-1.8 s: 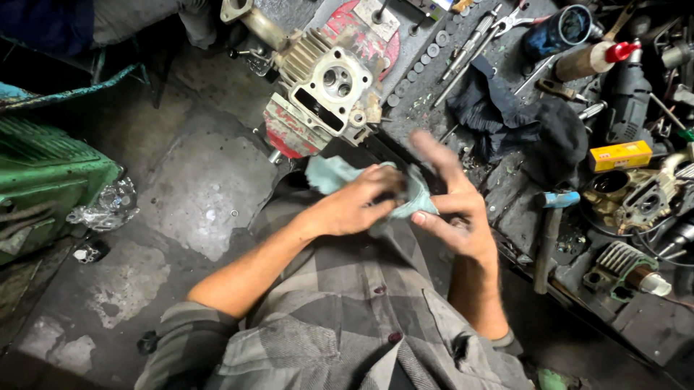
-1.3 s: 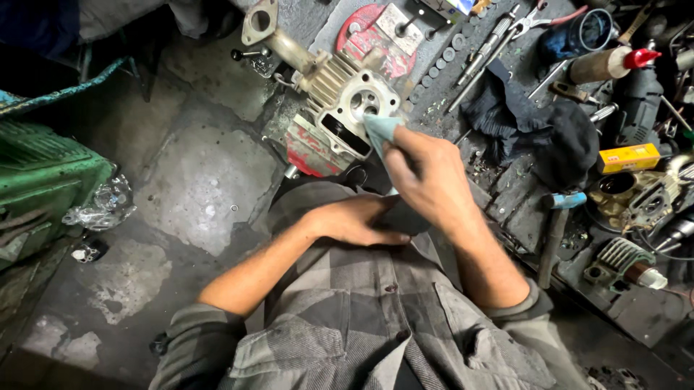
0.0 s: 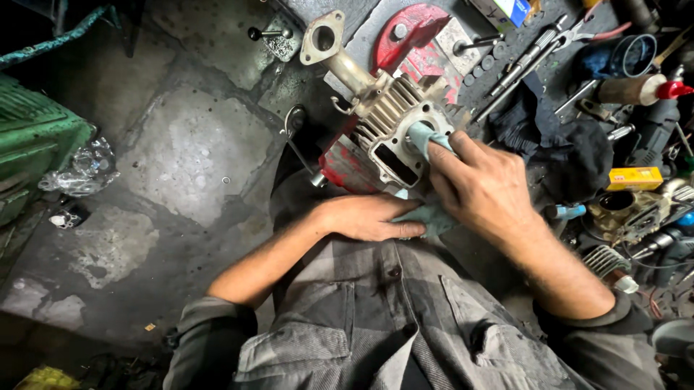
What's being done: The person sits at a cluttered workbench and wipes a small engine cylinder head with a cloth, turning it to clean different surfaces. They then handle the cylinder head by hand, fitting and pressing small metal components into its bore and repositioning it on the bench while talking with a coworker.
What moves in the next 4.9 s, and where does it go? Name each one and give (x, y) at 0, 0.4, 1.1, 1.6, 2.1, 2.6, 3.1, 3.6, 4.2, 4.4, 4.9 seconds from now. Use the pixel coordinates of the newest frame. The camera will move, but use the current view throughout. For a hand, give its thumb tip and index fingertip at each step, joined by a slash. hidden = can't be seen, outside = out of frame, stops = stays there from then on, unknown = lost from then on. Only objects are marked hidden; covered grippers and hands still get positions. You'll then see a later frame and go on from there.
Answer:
light teal cloth: (432, 200) (438, 190) (455, 198) (457, 205) (438, 197) (460, 191) (437, 204) (414, 203) (424, 194) (441, 190) (410, 220)
left hand: (422, 233)/(426, 212) (422, 232)/(436, 221) (416, 228)/(422, 207) (401, 235)/(409, 215) (399, 222)/(406, 202) (395, 216)/(396, 206) (392, 218)/(397, 205) (395, 221)/(405, 205) (391, 229)/(390, 220) (385, 227)/(393, 220) (400, 224)/(404, 216)
right hand: (436, 171)/(429, 146) (459, 169)/(431, 144) (474, 138)/(472, 124) (466, 151)/(444, 128) (433, 140)/(418, 110) (481, 171)/(474, 140) (468, 165)/(446, 142) (451, 185)/(435, 146) (430, 148)/(424, 128) (469, 147)/(455, 111) (428, 166)/(422, 129)

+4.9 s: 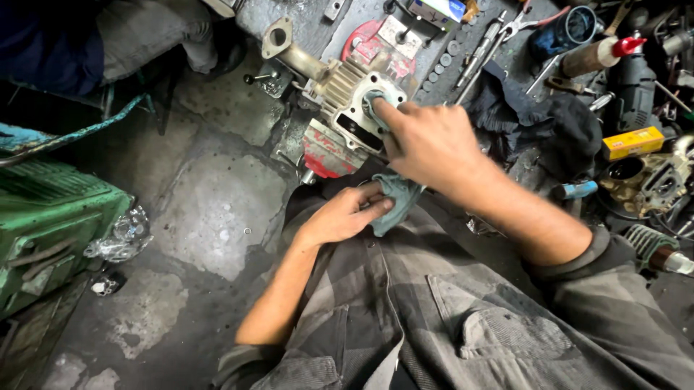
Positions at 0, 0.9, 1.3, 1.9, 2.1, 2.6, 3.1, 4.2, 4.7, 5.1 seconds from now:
light teal cloth: (396, 197) (399, 177) (406, 179) (401, 165) (435, 192) (491, 214) (484, 182) (381, 278) (430, 247) (445, 278)
left hand: (388, 205)/(394, 201) (382, 203)/(392, 191) (379, 209)/(384, 203) (381, 209)/(383, 208) (395, 208)/(392, 200) (452, 245)/(470, 211) (437, 221)/(428, 210) (390, 310)/(387, 293) (342, 354)/(351, 337) (343, 367)/(349, 352)
right hand: (397, 138)/(384, 107) (417, 133)/(395, 109) (429, 129)/(408, 109) (425, 134)/(395, 123) (495, 175)/(476, 170) (546, 212)/(501, 216) (547, 160)/(574, 128) (388, 277)/(368, 267) (452, 233)/(432, 223) (429, 275)/(426, 256)

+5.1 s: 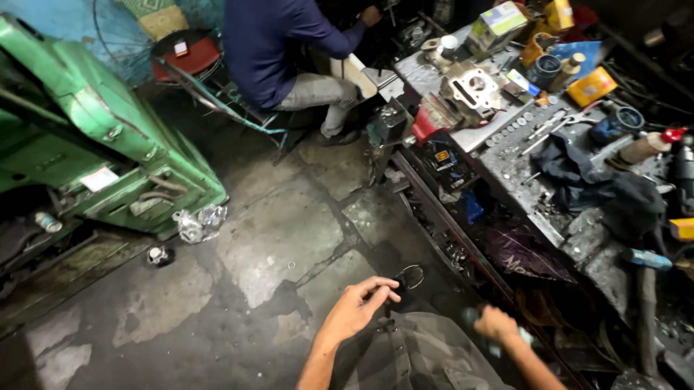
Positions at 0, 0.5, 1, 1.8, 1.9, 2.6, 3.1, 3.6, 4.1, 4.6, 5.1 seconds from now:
light teal cloth: (493, 334) outside (491, 303) hidden hidden hidden hidden hidden hidden hidden hidden
small engine valve: hidden hidden hidden hidden hidden hidden hidden hidden (548, 108) (505, 91) (478, 90)
left hand: (385, 290)/(394, 285) (417, 275)/(425, 273) (465, 251)/(472, 251) (535, 210)/(539, 212) (534, 209)/(538, 206) (517, 173)/(520, 174) (467, 160)/(471, 161) (413, 194)/(399, 201) (389, 160)/(385, 164) (409, 105)/(406, 97) (443, 96)/(436, 92)
right hand: (476, 320)/(476, 306) (474, 361)/(465, 351) (478, 305)/(469, 295) (492, 271)/(490, 273) (491, 271)/(492, 273) (476, 242)/(468, 243) (478, 234)/(471, 235) (513, 122)/(527, 112) (539, 99)/(539, 104) (518, 91)/(536, 83) (483, 96)/(496, 95)

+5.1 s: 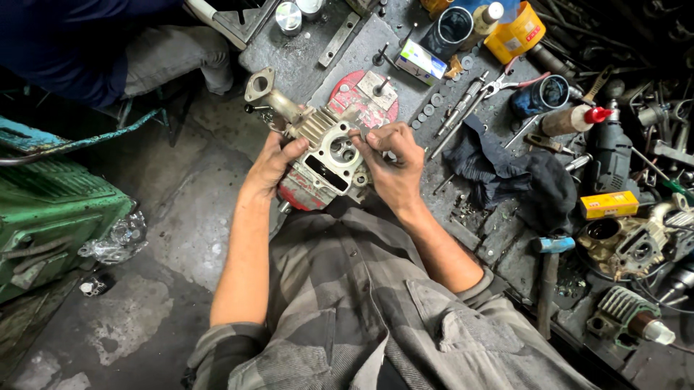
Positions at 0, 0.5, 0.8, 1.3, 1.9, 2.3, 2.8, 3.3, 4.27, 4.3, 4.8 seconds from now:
small engine valve: (348, 136) (341, 145) (343, 149) (344, 148) (357, 144) (366, 141) (338, 150) (339, 151) stops
right hand: (357, 142)/(373, 143) (353, 157)/(362, 162) (338, 174)/(344, 157) (343, 166)/(346, 156) (334, 160)/(336, 143) (386, 162)/(371, 147) (343, 161)/(343, 146) (352, 165)/(339, 145) (346, 165)/(342, 144) stops

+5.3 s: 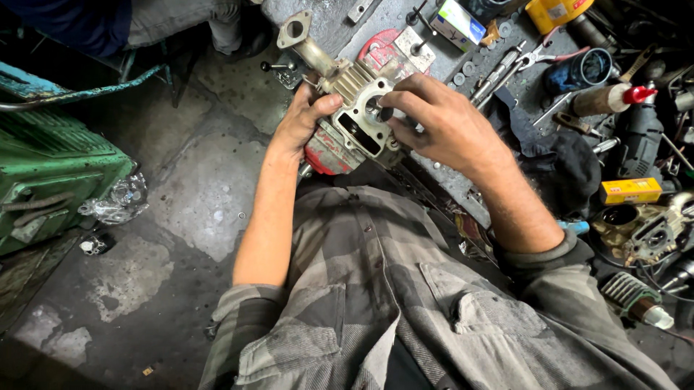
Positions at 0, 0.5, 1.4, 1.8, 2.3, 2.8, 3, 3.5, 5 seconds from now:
finned cylinder head with intake pipe: (363, 106) (363, 105) (367, 105) (366, 103) (365, 105) (364, 103) (363, 102) (354, 99) (351, 97)
left hand: (335, 101)/(337, 65) (335, 101)/(336, 64) (335, 101)/(336, 68) (335, 100)/(334, 69) (334, 100)/(331, 67) (334, 97)/(329, 65) (330, 97)/(329, 66) (329, 93)/(325, 67) (302, 162)/(303, 141)
right hand: (392, 128)/(385, 103) (391, 127)/(387, 105) (384, 153)/(379, 121) (384, 147)/(378, 120) (392, 140)/(385, 112) (392, 143)/(395, 105) (400, 141)/(402, 104) (386, 123)/(390, 86) (424, 145)/(419, 169)

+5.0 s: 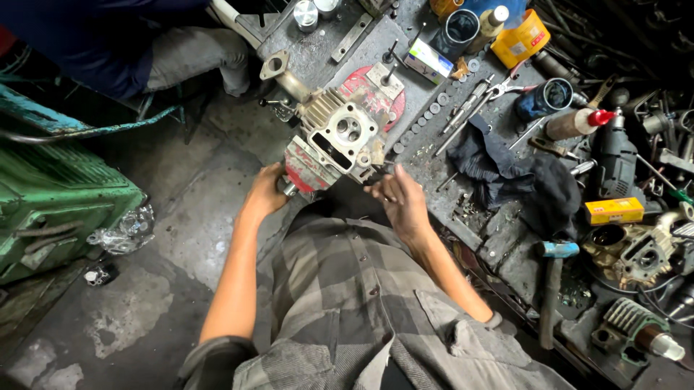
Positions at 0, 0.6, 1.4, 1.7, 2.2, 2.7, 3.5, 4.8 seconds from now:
finned cylinder head with intake pipe: (337, 128) (335, 113) (341, 119) (394, 178) (405, 216) (342, 141) (344, 149) (353, 143)
steel vise handle: (282, 184) (287, 184) (311, 201) (258, 164) (266, 171) (266, 171) (266, 171) (312, 209)
left hand: (292, 187)/(293, 168) (302, 157)/(296, 159) (296, 196)/(312, 195) (220, 124)/(220, 114) (307, 216)/(340, 237) (399, 191)/(411, 192) (283, 202)/(295, 200) (360, 240)/(360, 233)
right hand: (401, 167)/(399, 191) (387, 148)/(372, 153) (379, 153)/(374, 173) (439, 201)/(415, 183) (449, 186)/(414, 170) (291, 113)/(309, 93) (384, 205)/(384, 189) (387, 196)/(381, 186)

